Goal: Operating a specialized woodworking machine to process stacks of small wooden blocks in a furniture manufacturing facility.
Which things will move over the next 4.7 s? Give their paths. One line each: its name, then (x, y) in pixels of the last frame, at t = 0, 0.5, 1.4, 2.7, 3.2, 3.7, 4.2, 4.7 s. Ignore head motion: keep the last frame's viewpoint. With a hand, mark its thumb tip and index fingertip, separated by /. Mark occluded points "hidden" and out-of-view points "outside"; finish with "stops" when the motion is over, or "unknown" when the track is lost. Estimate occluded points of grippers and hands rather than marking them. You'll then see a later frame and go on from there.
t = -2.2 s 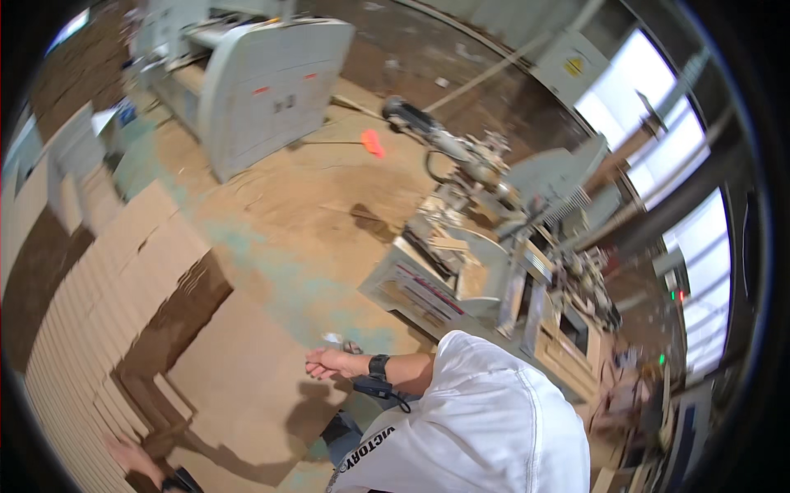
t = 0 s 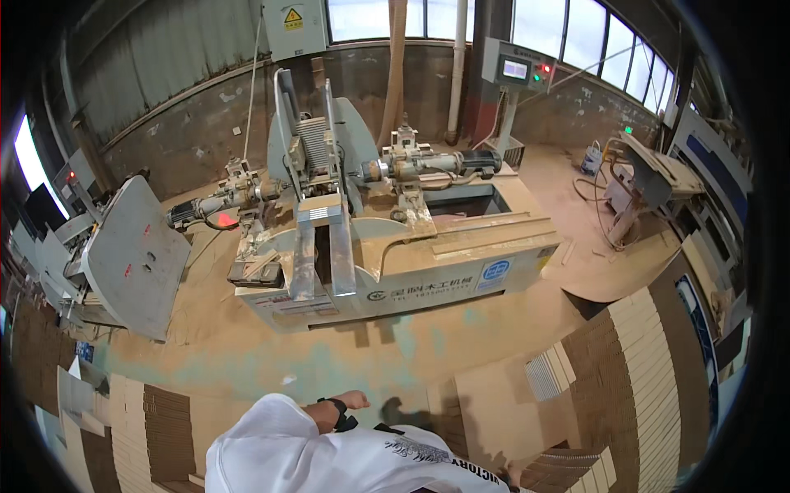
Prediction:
stack of small wooden blocks: (547, 375) (547, 375) (542, 377) (441, 311) (329, 251) (323, 247) (308, 245) (301, 251)
stack of small wooden blocks: (560, 365) (560, 365) (554, 370) (451, 290) (332, 238) (328, 234) (310, 232) (304, 224)
left hand: (370, 406)/(364, 404) (469, 358)/(467, 366) (540, 347)/(541, 360) (409, 279)/(424, 289) (298, 238)/(312, 243) (290, 248)/(301, 253) (326, 269)/(329, 269) (311, 267)/(317, 268)
right hand: (502, 465)/(504, 465) (534, 438)/(524, 439) (552, 396)/(546, 392) (478, 312)/(469, 307) (360, 239)/(348, 243) (350, 231)/(343, 238) (326, 241)/(305, 227) (319, 239)/(300, 229)

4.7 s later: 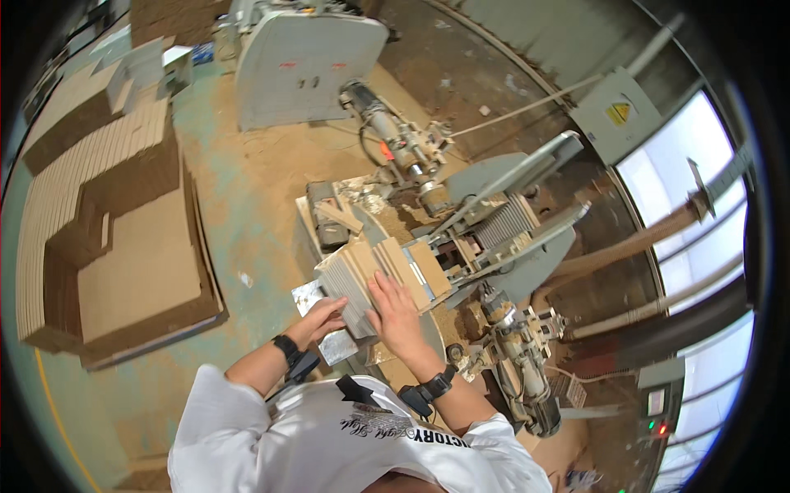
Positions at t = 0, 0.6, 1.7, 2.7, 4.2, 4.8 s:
stack of small wooden blocks: (352, 287) (496, 190) (579, 168) (547, 195) stops
stack of small wooden blocks: (394, 270) (387, 292) (387, 292) (387, 292) (473, 355) (472, 444)
left hand: (343, 300)/(348, 303) (460, 195)/(457, 203) (570, 166)/(553, 171) (541, 187)/(533, 195) (452, 357)/(453, 361) (475, 428)/(468, 442)
right hand: (372, 312)/(375, 282) (528, 213)/(538, 174) (599, 175)/(604, 163) (578, 195)/(587, 181) (476, 385)/(487, 369) (483, 448)/(494, 444)

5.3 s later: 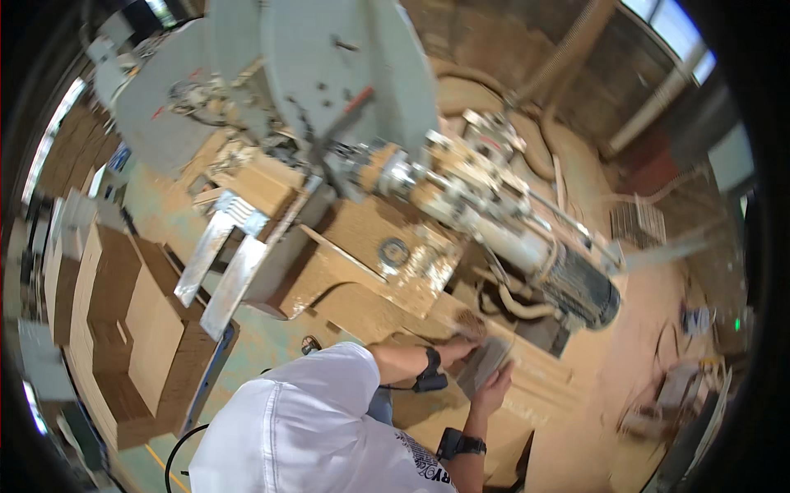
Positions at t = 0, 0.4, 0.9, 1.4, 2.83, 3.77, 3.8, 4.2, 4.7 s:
left hand: (484, 339)/(485, 348) (325, 344)/(367, 334) unknown
right hand: (496, 373)/(515, 362) (512, 347)/(533, 338) (284, 266)/(290, 242) (241, 264)/(244, 250) (230, 278)/(243, 266) (235, 282)/(243, 276) (235, 282)/(242, 277) (242, 280)/(249, 270) (238, 285)/(244, 271)

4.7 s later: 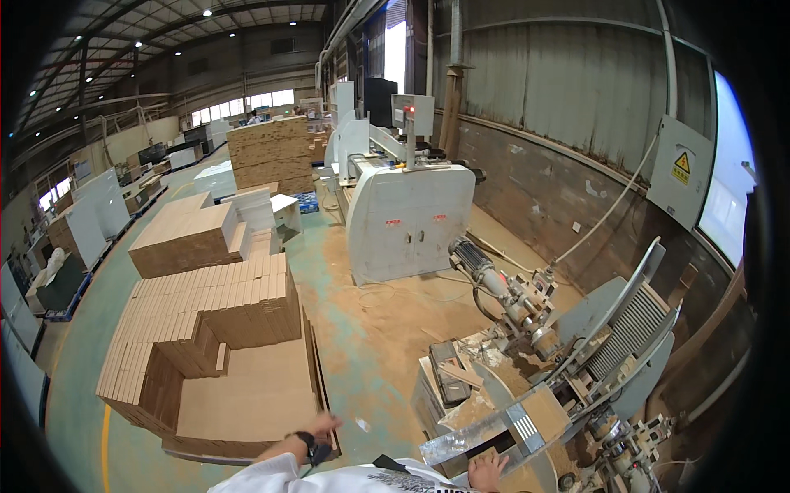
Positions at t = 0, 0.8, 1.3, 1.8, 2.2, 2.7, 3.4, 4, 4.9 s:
ribbed metal block: (523, 426) (523, 426) (523, 426) (523, 426) (520, 434) (515, 403) (547, 417) (544, 409) (544, 409)
stack of machined wooden blocks: (546, 412) (546, 412) (546, 412) (540, 411) (538, 412) (509, 438) (509, 444) (516, 442) (513, 438)
left hand: (343, 422)/(338, 423) outside (305, 394)/(298, 378) (486, 444)/(499, 429) (499, 438)/(518, 423) (493, 412)/(508, 390) (532, 418)/(550, 406) (496, 463)/(512, 450) (501, 450)/(491, 447)
right hand: (470, 466)/(478, 457) (476, 463)/(479, 462) (471, 461)/(476, 460) (527, 430)/(549, 406) (525, 430)/(540, 400) (496, 452)/(508, 424) (505, 436)/(514, 428) (504, 441)/(517, 429) (521, 424)/(526, 422)

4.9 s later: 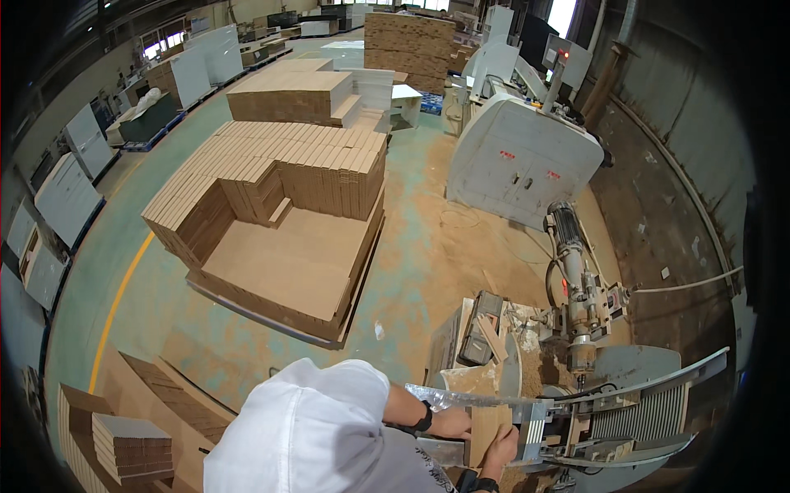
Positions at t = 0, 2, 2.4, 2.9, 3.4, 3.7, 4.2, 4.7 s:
stack of machined wooden blocks: (490, 435) (497, 441) (490, 438) (448, 390) (328, 257) (295, 223) (281, 215) (278, 199)
left hand: (472, 439)/(467, 429) (495, 428)/(507, 438) (490, 421)/(504, 428) (468, 370)/(466, 382) (332, 243)/(340, 254) (281, 230)/(289, 239) (273, 236)/(280, 240) (271, 223)/(277, 224)
right hand: (507, 427)/(512, 428) (495, 434)/(507, 431) (488, 427)/(499, 428) (456, 405)/(479, 400) (345, 265)/(337, 267) (312, 227)/(304, 233) (291, 213)/(285, 223) (286, 196)/(282, 205)

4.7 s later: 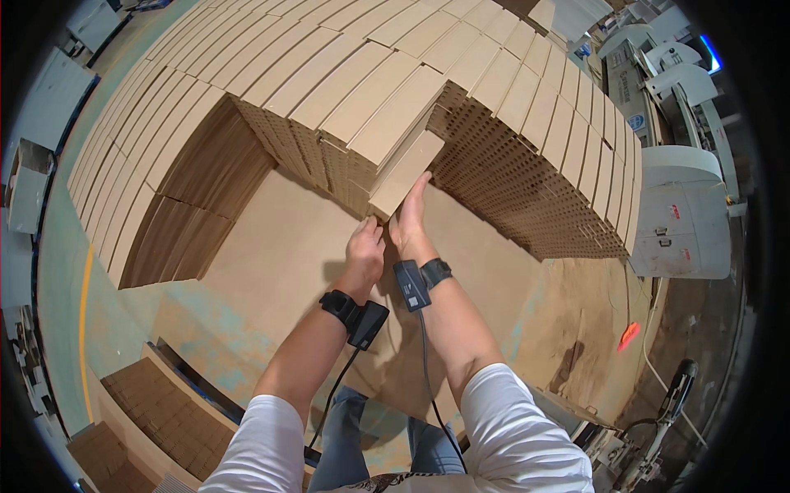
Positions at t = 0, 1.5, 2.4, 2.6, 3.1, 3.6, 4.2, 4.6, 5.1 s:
left hand: (368, 216)/(378, 215) (453, 409)/(440, 409) (496, 430)/(488, 416) (545, 415)/(535, 404) (596, 321)/(585, 318) (626, 241)/(620, 247) (609, 184)/(602, 190) (612, 110)/(611, 115) (577, 67)/(576, 76)
right hand: (429, 173)/(400, 173) outside outside outside (654, 407)/(650, 389) (694, 339)/(692, 329) (716, 221)/(713, 214) (704, 155)/(700, 150) (662, 90)/(659, 87)

